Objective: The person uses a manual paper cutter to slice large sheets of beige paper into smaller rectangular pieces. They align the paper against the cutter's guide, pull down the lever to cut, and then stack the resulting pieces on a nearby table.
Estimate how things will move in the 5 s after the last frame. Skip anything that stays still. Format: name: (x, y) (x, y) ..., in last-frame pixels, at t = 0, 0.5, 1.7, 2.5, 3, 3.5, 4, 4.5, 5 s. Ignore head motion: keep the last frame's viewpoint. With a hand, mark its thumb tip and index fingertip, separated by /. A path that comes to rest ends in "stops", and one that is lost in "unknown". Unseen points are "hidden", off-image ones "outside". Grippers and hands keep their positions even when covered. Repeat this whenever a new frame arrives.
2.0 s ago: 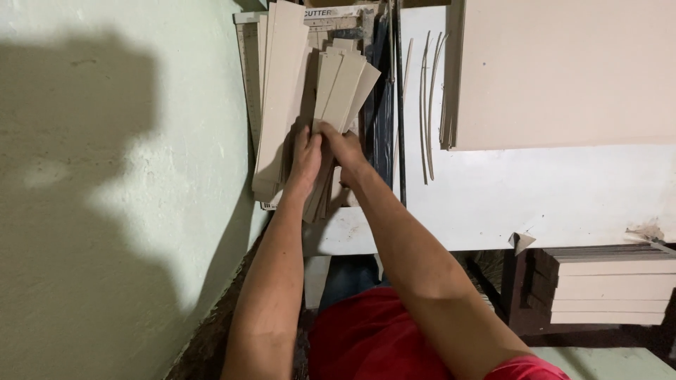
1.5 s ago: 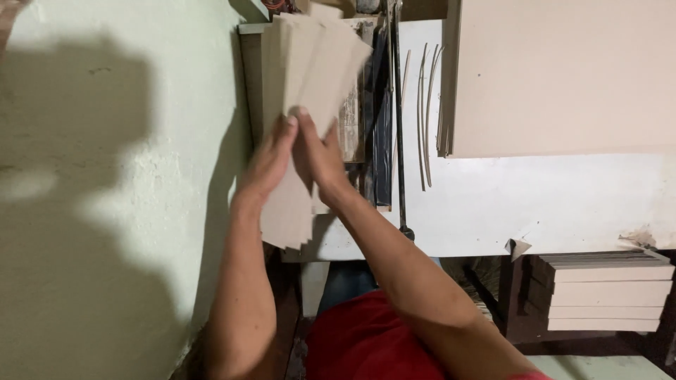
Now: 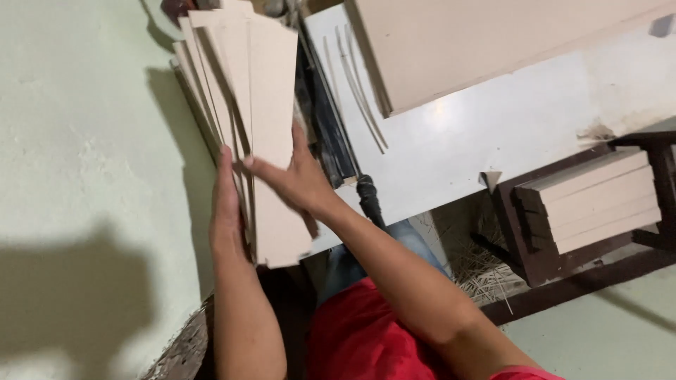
bundle of beige paper strips: (254, 135) (493, 168) (516, 114) (501, 116) (559, 121) (608, 127) (634, 111) (599, 115) (517, 114)
left hand: (234, 131)/(233, 137) (536, 209)/(473, 124) (484, 154)/(501, 107) (489, 146)/(500, 101) (557, 160)/(548, 96) (592, 165)/(584, 86) (607, 151)/(592, 85) (548, 149)/(568, 91) (502, 145)/(510, 98)
right hand: (242, 153)/(287, 109) (511, 176)/(495, 153) (533, 128)/(551, 97) (507, 135)/(505, 103) (545, 165)/(549, 141) (619, 160)/(657, 74) (638, 146)/(675, 53) (648, 107)/(666, 58) (521, 136)/(550, 94)

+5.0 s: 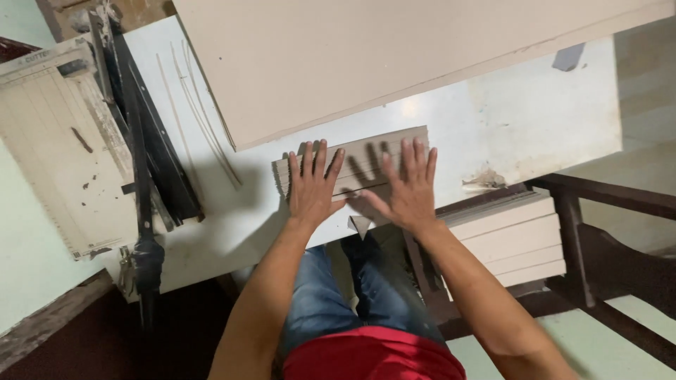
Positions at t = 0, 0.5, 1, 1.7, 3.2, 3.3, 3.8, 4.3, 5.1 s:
bundle of beige paper strips: (354, 167) (351, 161) (357, 165) (359, 180) (502, 343) (525, 363) (532, 320) (538, 301) (544, 304)
left hand: (347, 197)/(344, 148) (349, 197)/(337, 151) (346, 201)/(342, 157) (351, 204)/(345, 148) (393, 267)/(438, 257) (376, 278)/(417, 259) (439, 274)/(458, 249) (486, 255)/(467, 225) (487, 251)/(457, 225)
right hand: (361, 192)/(378, 151) (344, 196)/(350, 147) (392, 185)/(388, 139) (417, 203)/(402, 147) (470, 328)/(448, 308) (490, 346)/(471, 325) (497, 310)/(484, 300) (498, 290)/(499, 281) (504, 294)/(515, 286)

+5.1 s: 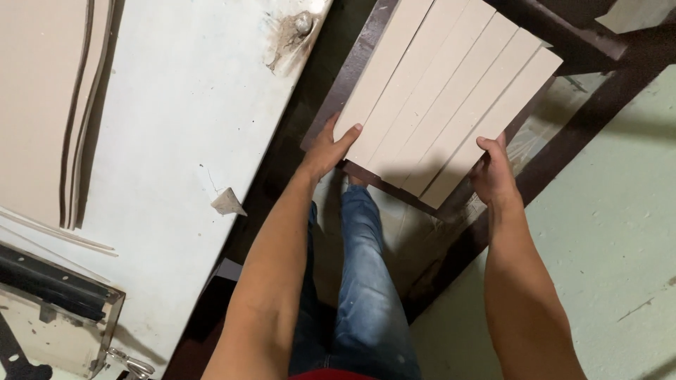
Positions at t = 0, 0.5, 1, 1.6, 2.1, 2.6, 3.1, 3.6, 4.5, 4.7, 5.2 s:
bundle of beige paper strips: (491, 127) (491, 129) (488, 133) (473, 139) (469, 145) (421, 176) stops
bunch of thin paper offcuts: (55, 236) (55, 236) (55, 236) (55, 236) (55, 236) (55, 236) (55, 236) (55, 236) (118, 236) (158, 247) (174, 261)
left hand: (365, 121)/(338, 114) (363, 127)/(340, 120) (309, 204)/(295, 199) (344, 222)/(330, 207) (317, 250)/(307, 234) (208, 378)/(195, 337) outside outside outside outside outside
right hand: (480, 140)/(495, 118) (478, 139)/(493, 117) (467, 157)/(473, 165) (443, 171)/(441, 186) (441, 172)/(440, 191) (389, 233)/(409, 223) (273, 276)/(280, 251) (79, 289)/(94, 261) (94, 252)/(74, 248) (143, 263)/(127, 262) (201, 298)/(156, 285)

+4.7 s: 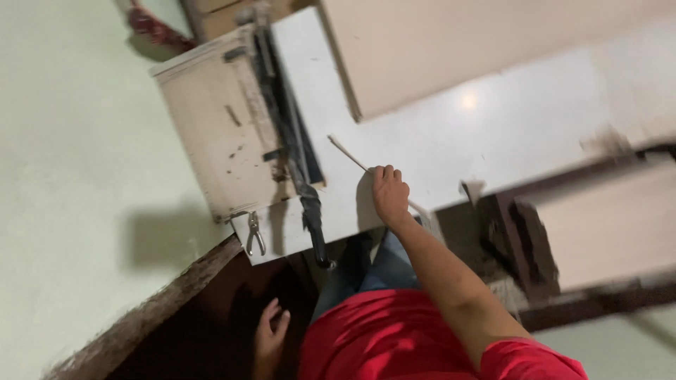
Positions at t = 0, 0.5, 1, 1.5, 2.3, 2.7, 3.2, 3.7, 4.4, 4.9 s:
bunch of thin paper offcuts: (375, 175) (379, 193) (412, 226) (484, 294) hidden hidden hidden hidden hidden hidden
large beige paper sheet: (486, 40) (486, 40) (486, 40) (486, 40) (486, 40) outside outside (511, 34) (441, 79) (418, 46)
left hand: (286, 314)/(278, 301) (264, 302)/(260, 288) (276, 295)/(273, 281) (280, 277)/(279, 264) (268, 242)/(267, 228) (294, 242)/(287, 229) (301, 237)/(291, 223) (270, 245)/(265, 233) (263, 215)/(265, 201) (288, 148)/(273, 115)
right hand: (386, 181)/(382, 173) (395, 232)/(399, 203) (435, 269)/(434, 251) (482, 331)/(506, 323) (455, 93)/(460, 90) (452, 69)/(449, 74) (457, 44)/(455, 59) (441, 129)/(454, 138) (384, 158)/(384, 168) (377, 139)/(375, 153)

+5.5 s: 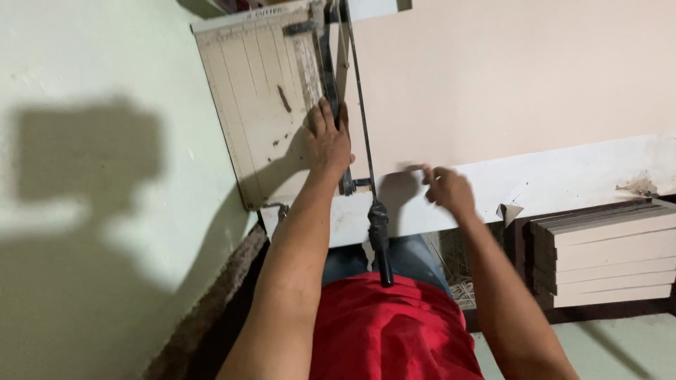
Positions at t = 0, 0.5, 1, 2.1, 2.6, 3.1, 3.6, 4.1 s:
large beige paper sheet: (507, 82) (491, 83) (512, 80) (529, 91) (516, 78) (532, 76) (546, 89) (548, 82)
black-handled paper cutter lever: (369, 156) (362, 138) (367, 151) (367, 151) (367, 151) (361, 135) (363, 143) (366, 149)
beige paper strip: hidden (342, 98) (346, 108) (254, 101) stops
beige paper strip: hidden hidden hidden hidden hidden (344, 93) (348, 99) (326, 110)
left hand: (352, 156)/(339, 113) (348, 155)/(339, 106) (353, 168)/(362, 157) (315, 166)/(319, 148) (349, 163)/(342, 115) (349, 163)/(341, 113) (350, 166)/(346, 120) (341, 195)/(334, 199)
right hand: (421, 173)/(422, 188) (366, 233)/(379, 199) (392, 204)/(388, 177) (444, 166)/(447, 168) (408, 159)/(405, 178) (366, 229)/(376, 194) (358, 243)/(381, 198) (453, 146)/(456, 158)

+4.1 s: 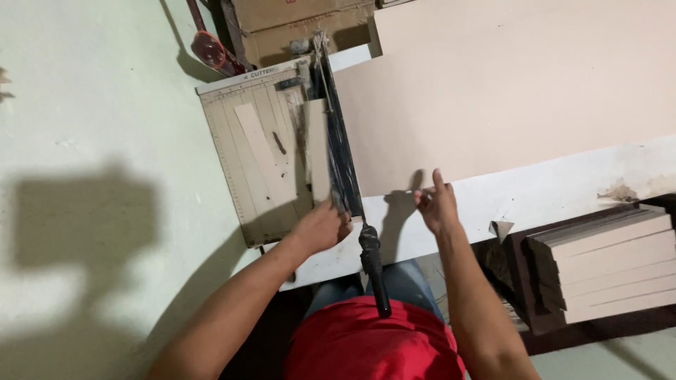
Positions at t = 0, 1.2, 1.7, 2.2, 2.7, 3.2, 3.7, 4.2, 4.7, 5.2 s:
large beige paper sheet: (507, 111) (491, 115) (486, 109) (498, 110) (498, 114) (506, 132) (480, 114) (486, 111) (509, 114) (502, 126)
black-handled paper cutter lever: (357, 185) (357, 185) (357, 185) (351, 166) (356, 185) (356, 185) (356, 185) (353, 168) (356, 184) (356, 184)
beige paper strip: (318, 151) (263, 150) (263, 150) (263, 150) (263, 150) (263, 150) (263, 150) (263, 150) (263, 150) hidden
beige paper strip: hidden hidden hidden (332, 131) (305, 149) (253, 152) stops
beige paper strip: hidden hidden hidden hidden hidden hidden hidden (334, 130) (335, 144) (261, 141)
left hand: (338, 226)/(332, 230) (349, 184)/(335, 143) (343, 189)/(330, 144) (349, 189)/(334, 144) (334, 221)/(327, 226) (336, 180)/(331, 163) (344, 186)/(331, 142) (342, 187)/(330, 141) (348, 207)/(349, 197) (304, 199)/(307, 189)
right hand: (436, 172)/(442, 183) (404, 187)/(401, 199) (365, 224)/(373, 203) (357, 256)/(371, 222) (437, 170)/(438, 181) (426, 197)/(426, 207) (402, 183)/(399, 199) (367, 252)/(371, 217) (398, 210)/(402, 203) (419, 195)/(420, 204)

